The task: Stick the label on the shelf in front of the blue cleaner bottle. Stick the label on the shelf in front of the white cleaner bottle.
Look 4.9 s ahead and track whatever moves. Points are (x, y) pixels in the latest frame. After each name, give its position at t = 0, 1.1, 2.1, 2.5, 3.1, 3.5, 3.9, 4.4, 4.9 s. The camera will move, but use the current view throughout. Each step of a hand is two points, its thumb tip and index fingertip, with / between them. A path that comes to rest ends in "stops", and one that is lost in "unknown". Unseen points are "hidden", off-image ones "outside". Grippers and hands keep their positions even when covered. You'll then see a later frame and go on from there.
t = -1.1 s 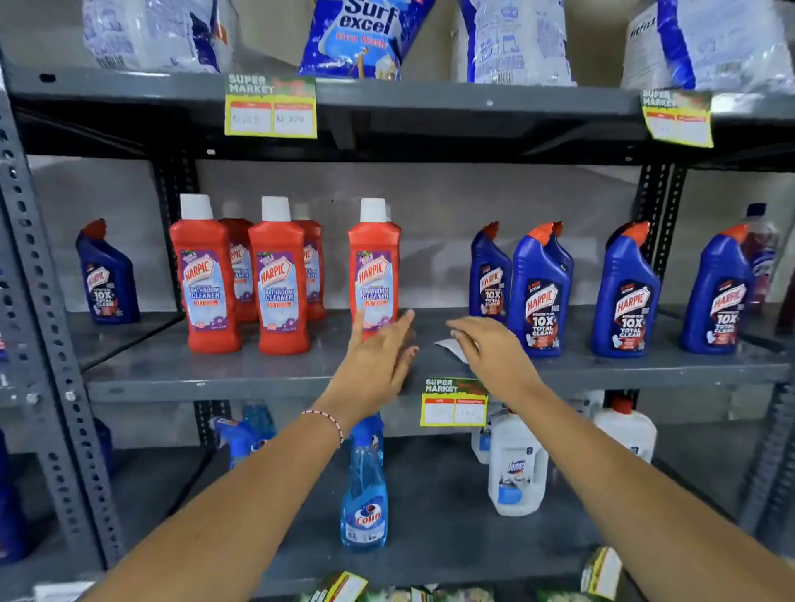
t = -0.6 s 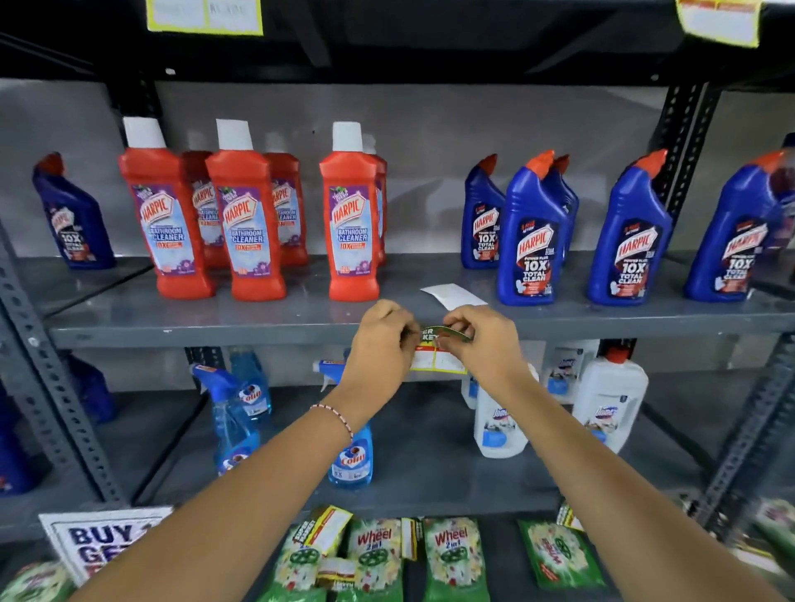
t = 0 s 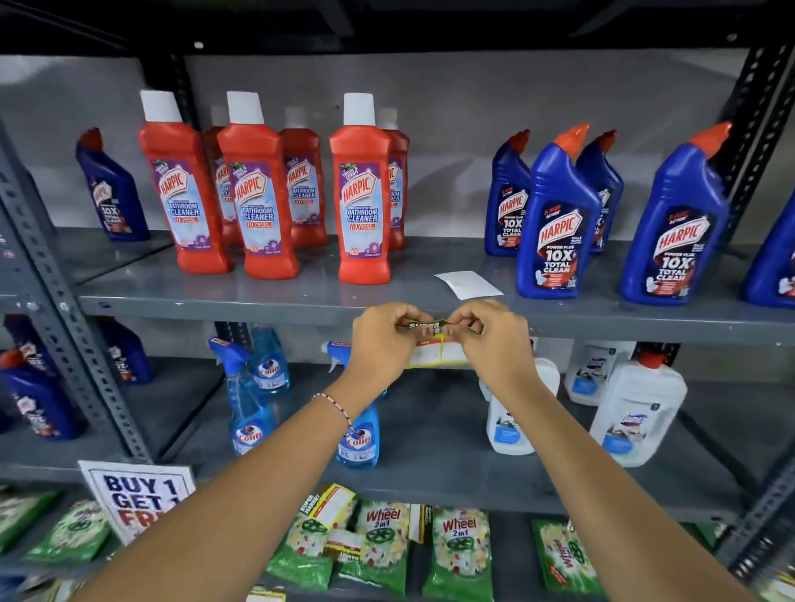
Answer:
green and yellow supermarket price label: (437, 344) (271, 337) (251, 338) stops
white-backed supermarket price label marked 198 and 99: (468, 284) (468, 284) (465, 283) (460, 291) (489, 335) (585, 360) (629, 354) (625, 351) (624, 348)
left hand: (422, 329)/(429, 321) (236, 314)/(221, 312) (403, 261)/(415, 253) (452, 255)/(452, 269) (458, 325)/(460, 315) (565, 340)/(568, 337) (621, 334)/(618, 336) (624, 327)/(613, 337) (621, 330)/(592, 361)
right hand: (454, 329)/(451, 326) (276, 315)/(275, 311) (452, 289)/(473, 278) (454, 312)/(472, 276) (521, 314)/(525, 335) (619, 348)/(626, 334) (662, 336)/(672, 334) (663, 331)/(671, 331) (674, 344)/(686, 343)

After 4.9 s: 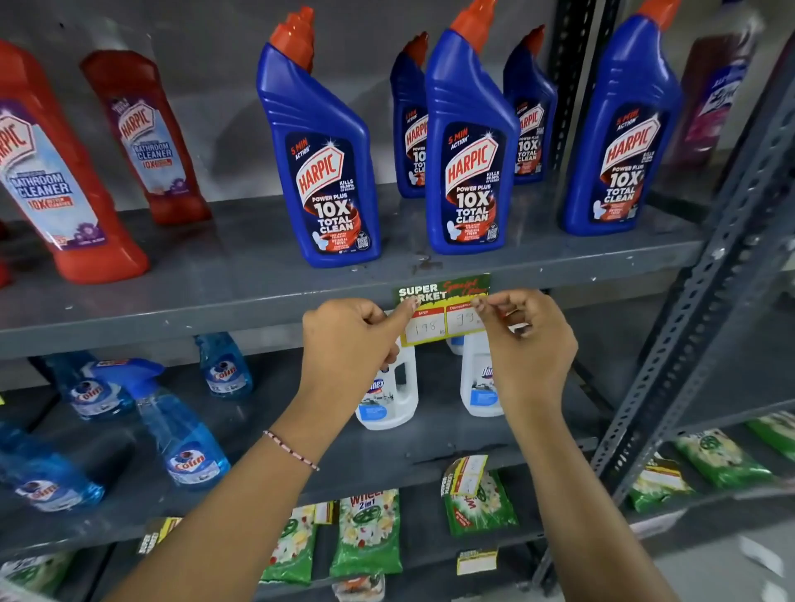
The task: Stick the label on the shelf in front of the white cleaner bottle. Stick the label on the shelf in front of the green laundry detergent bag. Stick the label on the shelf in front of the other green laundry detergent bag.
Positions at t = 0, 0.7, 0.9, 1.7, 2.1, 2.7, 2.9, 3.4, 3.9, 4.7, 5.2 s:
supermarket price label marked 100 and 80: (463, 475) (463, 476) (458, 476) (446, 502) (447, 492) (445, 489) (449, 491) (483, 488) stops
green and yellow supermarket price label: (159, 536) (159, 536) (159, 536) (159, 536) (159, 536) (159, 536) (159, 536) (159, 536) (156, 549) (133, 557) (138, 549)
left hand: (413, 297)/(389, 340) (437, 504)/(433, 508) (455, 505)/(438, 501) (440, 491)/(437, 489) (437, 486)/(432, 483) (433, 481)/(427, 484) (428, 479)/(422, 489) (292, 544)/(290, 548) (141, 557)/(132, 553) (116, 540)/(110, 540) (102, 551)/(84, 564)
right hand: (480, 301)/(490, 299) (475, 458)/(467, 446) (470, 467)/(458, 457) (459, 497)/(465, 488) (462, 479)/(466, 479) (462, 474)/(476, 482) (473, 472)/(486, 494) (384, 511)/(383, 519) (150, 536)/(149, 523) (169, 535)/(174, 560) (182, 532)/(201, 556)

